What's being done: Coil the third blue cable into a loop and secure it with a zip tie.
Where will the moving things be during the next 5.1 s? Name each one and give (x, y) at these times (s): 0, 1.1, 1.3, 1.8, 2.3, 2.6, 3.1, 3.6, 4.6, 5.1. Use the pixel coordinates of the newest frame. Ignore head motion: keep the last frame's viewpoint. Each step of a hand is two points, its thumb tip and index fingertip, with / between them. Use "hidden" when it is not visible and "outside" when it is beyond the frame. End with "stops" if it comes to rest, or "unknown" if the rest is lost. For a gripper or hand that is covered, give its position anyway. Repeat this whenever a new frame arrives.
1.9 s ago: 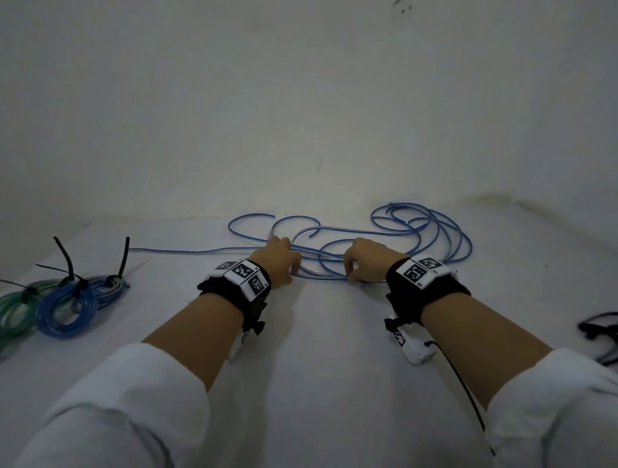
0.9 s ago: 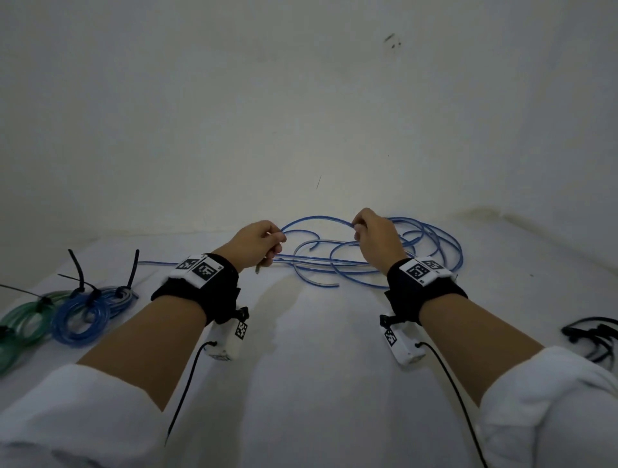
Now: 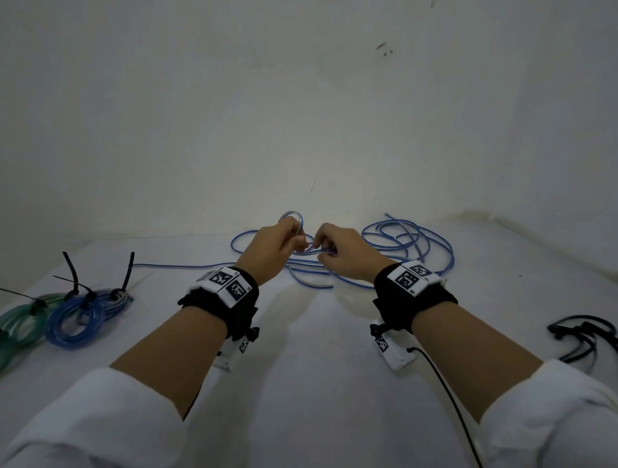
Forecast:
blue cable: (307, 239) (308, 239) (311, 238) (292, 215) (288, 218) (290, 219) (298, 235) (306, 239) (299, 215) (282, 207)
left hand: (299, 235)/(295, 239) (291, 231)/(294, 245) (292, 238)/(296, 253) (271, 210)/(277, 219) (276, 204)/(281, 207) (291, 225)/(287, 231) (298, 240)/(295, 248) (304, 245)/(301, 255) (285, 206)/(296, 218) (283, 207)/(284, 206)
right hand: (320, 255)/(315, 248) (323, 244)/(323, 238) (329, 240)/(336, 238) (338, 247)/(336, 248) (334, 253)/(328, 252) (322, 246)/(314, 243) (324, 243)/(320, 242) (310, 244)/(311, 243) (342, 237)/(337, 236) (327, 246)/(320, 240)

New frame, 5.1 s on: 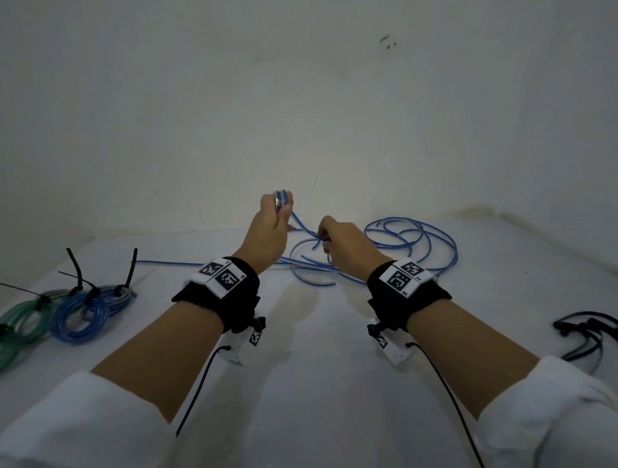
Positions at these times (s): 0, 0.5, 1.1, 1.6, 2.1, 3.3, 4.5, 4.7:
blue cable: (284, 203) (297, 232) (306, 230) (304, 234) (297, 221) (305, 221) (356, 250) (382, 253)
left hand: (285, 202)/(286, 202) (295, 235)/(294, 241) (300, 230)/(303, 239) (304, 229)/(309, 239) (287, 212)/(299, 222) (298, 209)/(304, 213) (351, 227)/(358, 243) (377, 233)/(383, 246)
right hand: (329, 242)/(322, 236) (324, 235)/(320, 233) (326, 225)/(320, 224) (320, 224)/(314, 217) (340, 230)/(339, 219) (321, 229)/(322, 223) (365, 233)/(367, 227) (392, 231)/(394, 227)

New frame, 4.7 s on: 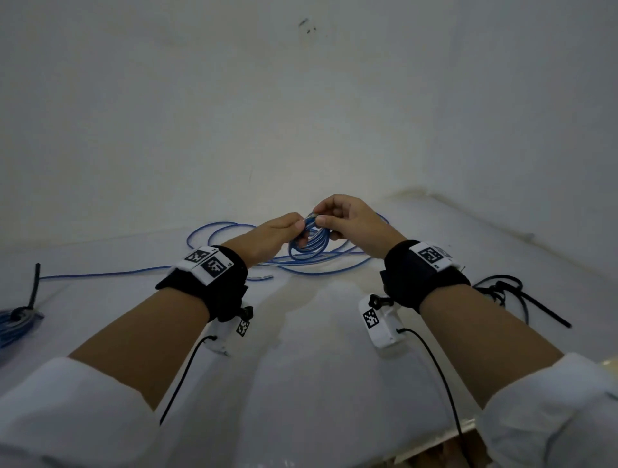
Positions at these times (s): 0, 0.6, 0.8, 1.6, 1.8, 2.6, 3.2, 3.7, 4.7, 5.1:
blue cable: (309, 241) (413, 248) (427, 252) (410, 251) (385, 243) (267, 234) (248, 244) (239, 233) (254, 240) (259, 245)
black zip tie: hidden hidden (507, 288) (473, 276) (439, 237) (282, 196) (257, 193) (249, 208) (259, 232) (266, 231)
left hand: (303, 222)/(309, 235) (410, 227)/(405, 247) (422, 232)/(418, 252) (404, 231)/(401, 249) (380, 224)/(375, 241) (261, 212)/(261, 229) (242, 217)/(240, 228) (233, 213)/(229, 219) (247, 229)/(245, 229) (255, 237)/(252, 241)
right hand: (317, 218)/(317, 215) (493, 263)/(487, 264) (518, 285)/(527, 290) (479, 264)/(482, 260) (447, 245)/(439, 246) (275, 227)/(276, 222) (250, 209)/(247, 219) (250, 209)/(250, 208) (254, 218)/(247, 218) (265, 212)/(267, 211)

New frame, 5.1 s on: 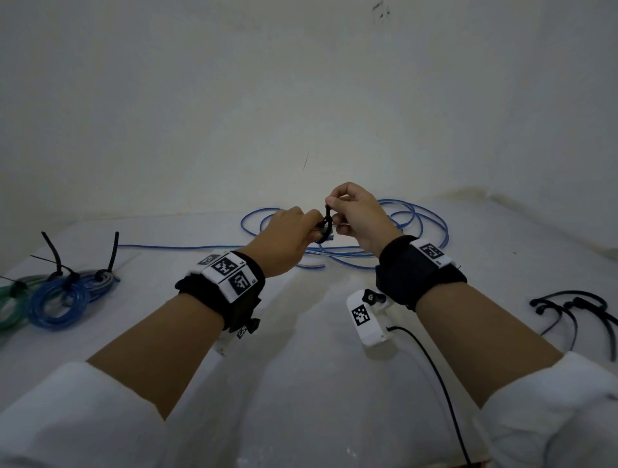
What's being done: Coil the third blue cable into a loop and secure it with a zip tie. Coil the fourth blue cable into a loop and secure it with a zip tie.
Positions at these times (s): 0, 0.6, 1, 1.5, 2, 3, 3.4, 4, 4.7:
blue cable: (321, 234) (317, 245) (308, 250) (315, 259) (306, 258) (64, 306) (24, 325) (33, 329) (33, 329)
black zip tie: (327, 220) (329, 222) (320, 227) (331, 222) (320, 220) (76, 264) (38, 289) (51, 294) (51, 294)
left hand: (318, 225)/(313, 229) (318, 235)/(320, 235) (309, 241)/(306, 241) (322, 231)/(323, 236) (312, 230)/(310, 234) (39, 280)/(37, 271) outside outside (278, 246)/(279, 240)
right hand: (328, 201)/(331, 200) (334, 195)/(336, 196) (328, 200)/(329, 201) (334, 202)/(336, 201) (320, 191)/(324, 196) (81, 294)/(79, 289) (26, 320)/(58, 307) (114, 269)/(111, 272) (331, 268)/(331, 254)

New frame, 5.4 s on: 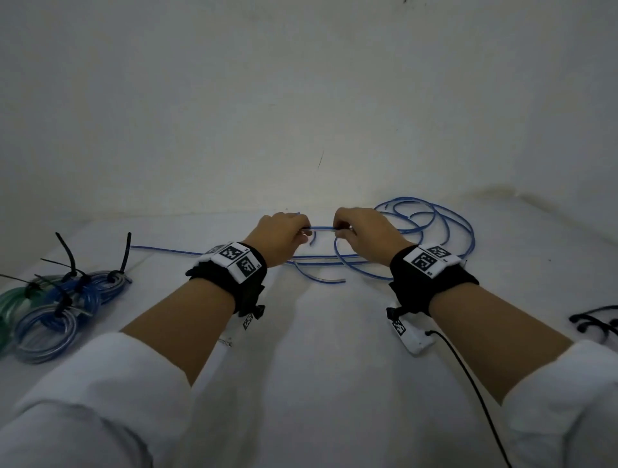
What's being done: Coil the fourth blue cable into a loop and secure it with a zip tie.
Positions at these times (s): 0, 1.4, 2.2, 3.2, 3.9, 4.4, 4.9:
blue cable: (323, 229) (307, 189) (284, 215) (299, 208) (284, 200) (288, 218) (299, 223)
left hand: (303, 231)/(306, 229) (277, 203)/(288, 206) (272, 196)/(288, 198) (274, 203)/(280, 218) (281, 202)/(288, 202) (290, 225)/(290, 237) (294, 223)/(296, 236)
right hand: (336, 229)/(339, 228) (339, 195)/(329, 185) (320, 234)/(309, 228) (332, 218)/(327, 218) (329, 238)/(318, 241) (319, 226)/(318, 225) (316, 221)/(310, 223)

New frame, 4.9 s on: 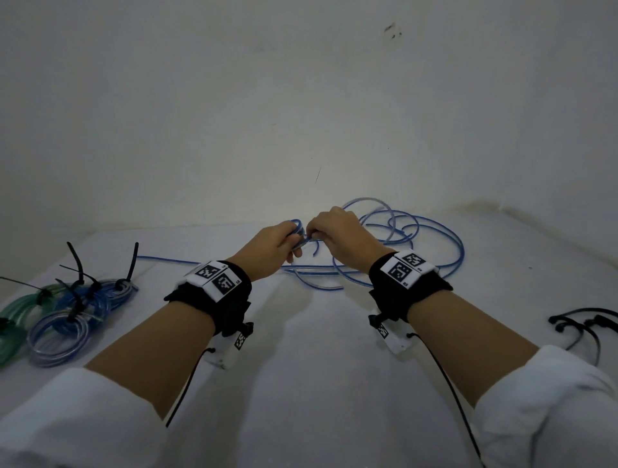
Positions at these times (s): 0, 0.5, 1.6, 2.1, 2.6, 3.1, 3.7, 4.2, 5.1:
blue cable: (300, 233) (297, 241) (282, 202) (292, 220) (292, 222) (297, 229) (289, 230) (284, 209) (277, 212)
left hand: (296, 233)/(298, 244) (292, 232)/(297, 246) (285, 205)/(288, 208) (295, 228)/(294, 237) (293, 228)/(294, 238) (293, 229)/(294, 239) (289, 225)/(295, 237) (273, 194)/(289, 202) (287, 221)/(286, 229)
right hand: (316, 230)/(311, 233) (310, 237)/(319, 242) (320, 241)/(314, 242) (316, 232)/(315, 231) (308, 233)/(308, 237) (311, 229)/(309, 226) (301, 222)/(300, 220) (330, 223)/(326, 226) (318, 227)/(307, 222)

